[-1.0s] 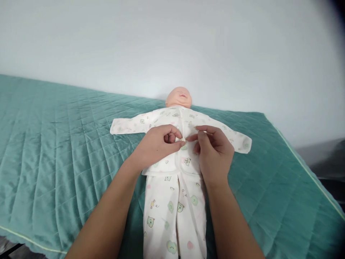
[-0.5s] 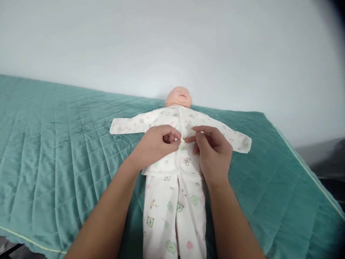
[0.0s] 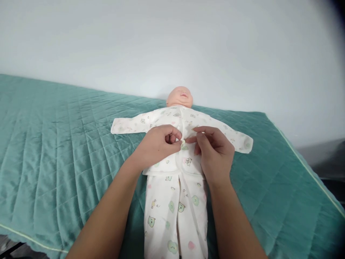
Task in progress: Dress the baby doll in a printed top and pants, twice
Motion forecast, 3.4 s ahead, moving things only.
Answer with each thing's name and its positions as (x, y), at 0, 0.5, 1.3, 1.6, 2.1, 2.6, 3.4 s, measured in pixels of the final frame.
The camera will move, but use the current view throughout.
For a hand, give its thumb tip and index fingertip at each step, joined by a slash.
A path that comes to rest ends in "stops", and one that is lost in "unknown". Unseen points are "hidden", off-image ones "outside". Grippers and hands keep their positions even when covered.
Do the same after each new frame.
white printed baby top: (179, 137) (179, 136) (178, 138) (178, 141) (180, 141) (184, 151) (184, 151)
white printed baby pants: (176, 219) (176, 219) (176, 219) (176, 219) (176, 219) (176, 219) outside
left hand: (179, 144)/(179, 143) (179, 142)/(177, 140) (175, 132)/(184, 132) (150, 127)/(158, 118) (111, 133)/(115, 120) (121, 174)/(127, 157) outside
right hand: (200, 133)/(194, 131) (201, 132)/(196, 129) (187, 137)/(192, 121) (200, 129)/(201, 118) (244, 152)/(248, 143) (219, 243)/(216, 209) outside

